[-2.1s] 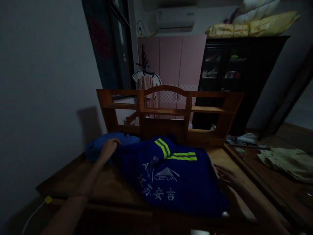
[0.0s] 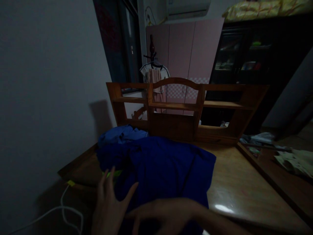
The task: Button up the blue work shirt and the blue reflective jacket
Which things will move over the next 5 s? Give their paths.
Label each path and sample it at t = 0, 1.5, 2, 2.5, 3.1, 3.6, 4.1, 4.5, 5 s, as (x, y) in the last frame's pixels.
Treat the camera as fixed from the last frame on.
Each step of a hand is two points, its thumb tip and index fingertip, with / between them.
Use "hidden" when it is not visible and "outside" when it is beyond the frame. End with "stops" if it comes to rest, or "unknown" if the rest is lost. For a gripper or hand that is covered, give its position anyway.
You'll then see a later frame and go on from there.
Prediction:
dark blue reflective jacket: (159, 173) (185, 169) (193, 167) (185, 179) (178, 182) (174, 179) (173, 175) (171, 174) (176, 176)
left hand: (135, 184)/(116, 169) (141, 146)/(136, 135) (133, 143)/(136, 137) (126, 147)/(124, 138) (118, 144)/(118, 151) (123, 150)/(125, 144) (151, 135)/(153, 136) (155, 153)/(154, 149) (157, 154)/(166, 149)
right hand: (151, 223)/(145, 212) (260, 175)/(262, 180) unknown

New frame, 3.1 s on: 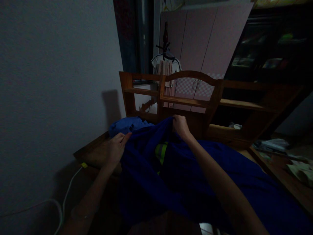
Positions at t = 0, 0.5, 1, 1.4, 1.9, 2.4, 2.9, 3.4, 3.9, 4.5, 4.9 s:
dark blue reflective jacket: (188, 180) (183, 176) (181, 172) (180, 170) (184, 173) (187, 171) (190, 170) (187, 172) (188, 172) stops
left hand: (130, 135)/(128, 142) (134, 142)/(135, 136) (161, 130)/(162, 131) (164, 148)/(163, 143) (166, 149)/(175, 145) (175, 150)/(176, 151) (180, 145)/(183, 144) (178, 147)/(180, 146) (177, 148)/(180, 148) (180, 150)/(180, 152) (180, 149)/(179, 149)
right hand: (175, 120)/(172, 122) (174, 140)/(175, 129) (179, 126)/(182, 121) (174, 158)/(170, 154) (176, 160)/(173, 160) (179, 153)/(178, 152) (185, 148)/(183, 147) (184, 148)/(182, 148) stops

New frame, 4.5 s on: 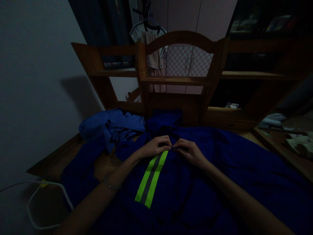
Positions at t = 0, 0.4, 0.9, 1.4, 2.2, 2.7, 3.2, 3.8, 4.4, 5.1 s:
left hand: (172, 148)/(172, 150) (171, 146)/(171, 146) (172, 147)/(173, 146) (170, 147)/(172, 146) (171, 149)/(170, 150) (160, 128)/(159, 128) (171, 121)/(178, 117) (188, 145)/(191, 144) (188, 143)/(193, 140) (189, 143)/(193, 142)
right hand: (176, 149)/(173, 149) (177, 146)/(174, 146) (177, 147)/(175, 146) (176, 147)/(176, 146) (176, 148)/(176, 149) (182, 144)/(183, 131) (196, 142)/(193, 142) (196, 146)/(194, 144) stops

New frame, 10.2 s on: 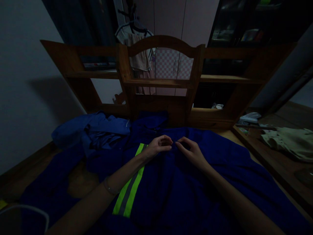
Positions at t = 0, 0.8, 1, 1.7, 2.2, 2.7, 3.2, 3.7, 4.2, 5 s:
left hand: (173, 149)/(172, 142) (168, 139)/(168, 138) (160, 132)/(159, 131) (170, 138)/(170, 128) (174, 148)/(176, 145) (173, 147)/(177, 141) (173, 147)/(176, 143) (175, 146)/(177, 143) (175, 144)/(174, 143) (176, 147)/(181, 144)
right hand: (177, 144)/(177, 145) (181, 152)/(176, 142) (185, 146)/(181, 137) (185, 139)/(182, 139) (184, 144)/(182, 139) (182, 147)/(179, 145) (182, 147)/(179, 145) (183, 146)/(180, 145) (181, 145)/(178, 145) (184, 141)/(182, 140)

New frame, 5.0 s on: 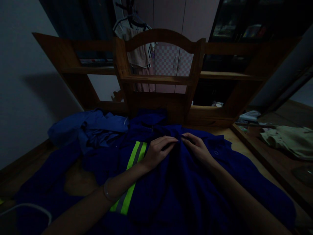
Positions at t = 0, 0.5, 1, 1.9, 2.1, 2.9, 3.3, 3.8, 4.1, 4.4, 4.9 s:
right hand: (182, 139)/(180, 138) (181, 140)/(179, 139) (182, 140)/(179, 139) (182, 140)/(179, 139) (181, 142)/(178, 142) (181, 145)/(178, 144) (182, 146)/(179, 145) (181, 145)/(179, 143) (182, 144)/(181, 143) (184, 143)/(183, 142) (183, 145)/(183, 144)

